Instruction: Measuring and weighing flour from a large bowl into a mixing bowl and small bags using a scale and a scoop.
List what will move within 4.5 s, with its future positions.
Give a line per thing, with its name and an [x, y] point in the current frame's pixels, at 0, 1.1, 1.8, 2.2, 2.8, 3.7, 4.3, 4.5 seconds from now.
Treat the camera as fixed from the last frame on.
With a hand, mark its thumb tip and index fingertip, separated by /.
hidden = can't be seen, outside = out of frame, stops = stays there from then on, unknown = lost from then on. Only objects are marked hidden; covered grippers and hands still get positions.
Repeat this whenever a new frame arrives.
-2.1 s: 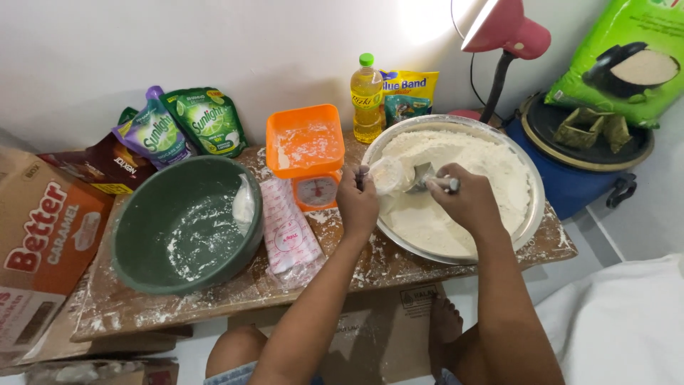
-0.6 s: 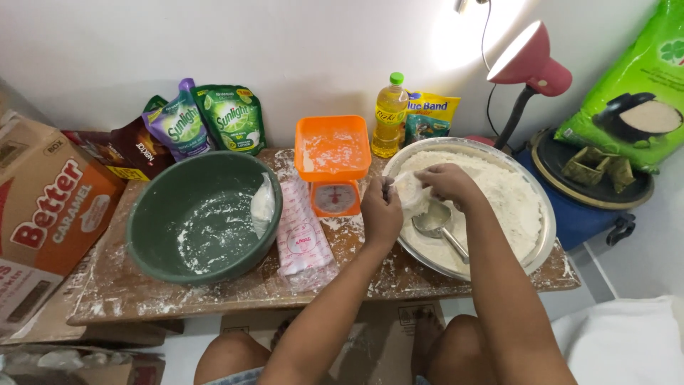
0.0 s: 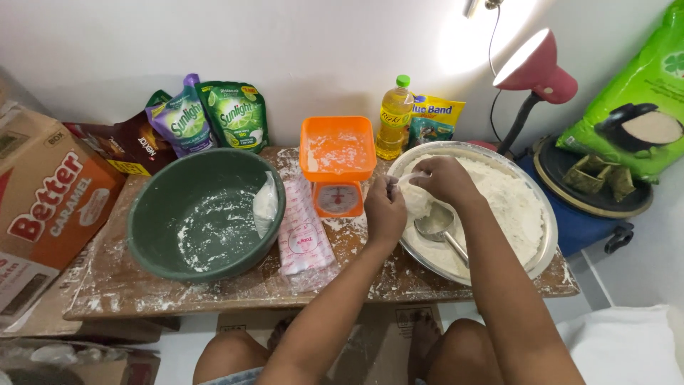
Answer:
small clear plastic bag of flour: [414, 199] [432, 190] [432, 190] [435, 185] [393, 148] [332, 122] [339, 122] [340, 130]
left hand: [395, 187]/[397, 182] [411, 179]/[409, 189] [412, 175]/[406, 187] [416, 161]/[411, 174] [369, 111]/[368, 131] [309, 112]/[313, 121] [319, 115]/[322, 122] [317, 122]/[319, 128]
right hand: [413, 183]/[414, 173] [452, 170]/[455, 170] [454, 174]/[456, 179] [461, 162]/[464, 168] [424, 112]/[427, 119] [348, 112]/[352, 115] [355, 112]/[357, 112] [357, 125]/[361, 124]

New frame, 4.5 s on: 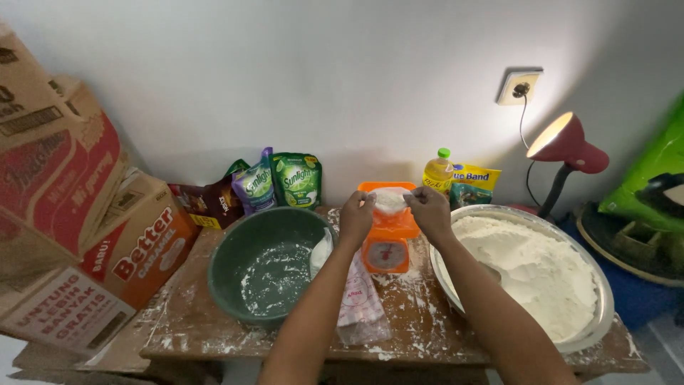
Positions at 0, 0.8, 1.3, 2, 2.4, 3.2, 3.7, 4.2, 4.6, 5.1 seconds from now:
small clear plastic bag of flour: [390, 201] [388, 214] [387, 216] [387, 215] [387, 214] [387, 215] [391, 210] [390, 188] [399, 182] [443, 189]
left hand: [371, 194]/[371, 199] [373, 230]/[368, 236] [366, 234]/[364, 227] [365, 234]/[366, 231] [363, 234]/[364, 231] [367, 238]/[365, 230] [378, 206]/[375, 210] [368, 178]/[369, 185] [376, 163]/[377, 168] [415, 164]/[418, 173]
right hand: [406, 197]/[409, 196] [410, 220]/[415, 217] [419, 228]/[415, 220] [420, 229]/[418, 220] [419, 230]/[416, 222] [419, 229]/[416, 221] [410, 203]/[413, 203] [409, 175]/[411, 178] [417, 161]/[419, 164] [465, 163]/[466, 165]

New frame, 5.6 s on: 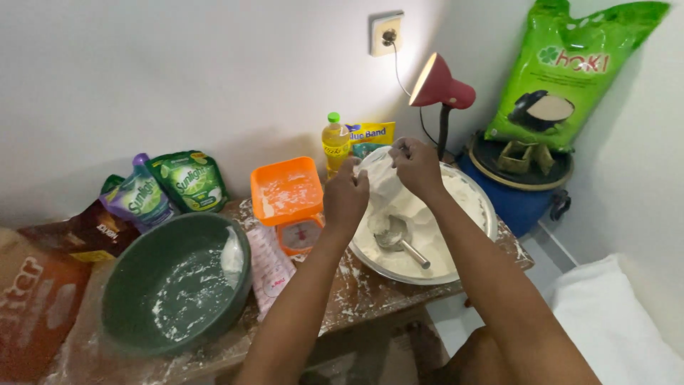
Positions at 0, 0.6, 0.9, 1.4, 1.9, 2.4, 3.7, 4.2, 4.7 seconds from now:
small clear plastic bag of flour: [381, 179] [388, 218] [383, 224] [364, 215] [359, 215] stops
metal scoop: [400, 241] [400, 241] [400, 241] [400, 241] [400, 241] [400, 241] [400, 223] [395, 224] [405, 220]
left hand: [365, 172]/[359, 162] [377, 210]/[373, 220] [368, 211]/[369, 218] [345, 209]/[348, 219] [360, 219]/[338, 219] [357, 226]/[338, 216] [354, 222]/[341, 219] stops
right hand: [392, 149]/[392, 153] [394, 192]/[391, 188] [381, 212]/[392, 202] [374, 200]/[376, 198] [372, 201]/[374, 200] [372, 204]/[374, 201] [413, 221]/[417, 218] [403, 223]/[401, 219] [422, 217]/[418, 214]

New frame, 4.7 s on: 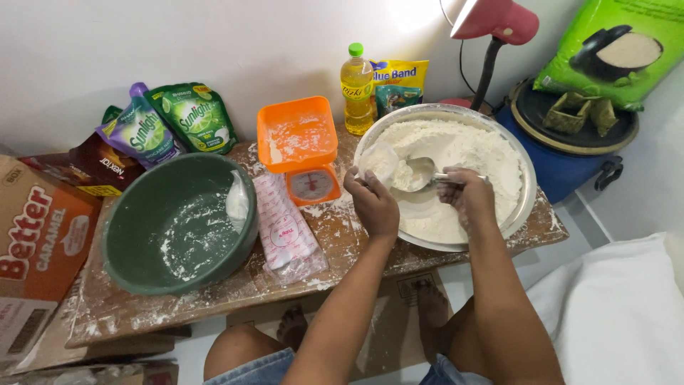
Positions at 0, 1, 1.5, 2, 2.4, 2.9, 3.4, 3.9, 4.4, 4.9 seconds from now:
small clear plastic bag of flour: [378, 164] [385, 161] [379, 158] [380, 162] [380, 163] [381, 164] [390, 168] [390, 165] [391, 157] [399, 152]
metal scoop: [431, 176] [441, 150] [404, 139] [461, 141] [414, 188] [417, 200] stops
left hand: [368, 176]/[357, 170] [372, 176]/[363, 167] [372, 177]/[364, 167] [370, 176]/[361, 168] [371, 177]/[361, 168] [372, 176]/[362, 168] [376, 175]/[367, 169] [382, 181]/[373, 172] [364, 152]/[363, 152] [374, 136]/[370, 137]
right hand: [451, 174]/[445, 171] [462, 138]/[457, 139] [402, 128]/[405, 127] [470, 134]/[471, 134] [415, 199]/[415, 186] [410, 208]/[416, 208] [390, 152]/[391, 139] [399, 140]/[398, 139] [409, 137]/[411, 137] [416, 130]/[420, 137]

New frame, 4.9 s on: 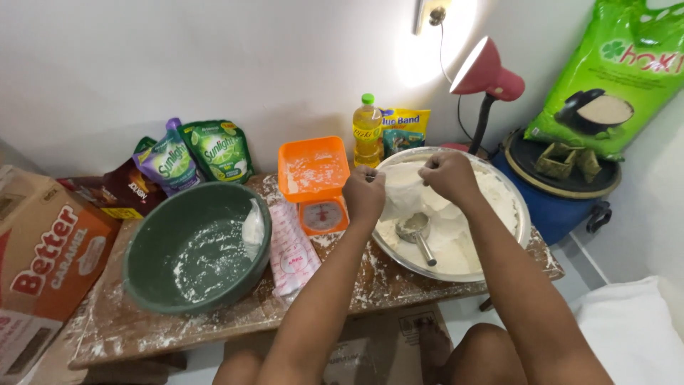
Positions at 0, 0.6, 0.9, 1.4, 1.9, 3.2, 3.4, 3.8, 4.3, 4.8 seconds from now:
small clear plastic bag of flour: [404, 190] [407, 168] [389, 146] [315, 135] [309, 137] [312, 169] stops
left hand: [381, 175]/[378, 176] [379, 148]/[380, 146] [359, 112]/[360, 112] [283, 106]/[285, 106] [287, 125]/[287, 126] [290, 196]/[284, 184] [287, 204]/[279, 191] [285, 212]/[278, 202] [284, 214]/[276, 204] [281, 217]/[275, 206]
right hand: [420, 171]/[423, 178] [427, 141]/[427, 147] [410, 109]/[412, 115] [331, 102]/[333, 109] [323, 120]/[326, 120] [351, 190]/[356, 175] [358, 199]/[360, 186] [357, 207]/[358, 196] stops

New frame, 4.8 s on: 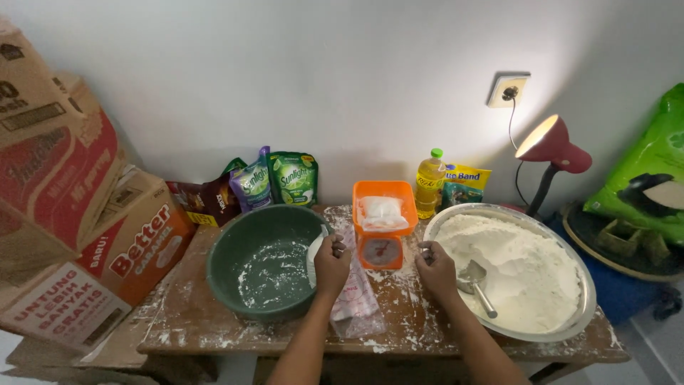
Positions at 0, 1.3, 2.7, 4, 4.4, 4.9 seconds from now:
small clear plastic bag of flour: [382, 213] [382, 213] [387, 202] [458, 196] [502, 234] [487, 270]
left hand: [348, 252]/[342, 241] [348, 251]/[345, 243] [368, 200]/[371, 207] [431, 174]/[432, 185] [480, 228]/[475, 232] [481, 261]/[474, 271]
right hand: [417, 256]/[419, 245] [420, 257]/[422, 248] [402, 197]/[404, 197] [487, 166]/[484, 167] [524, 209]/[520, 211] [492, 243]/[489, 240]

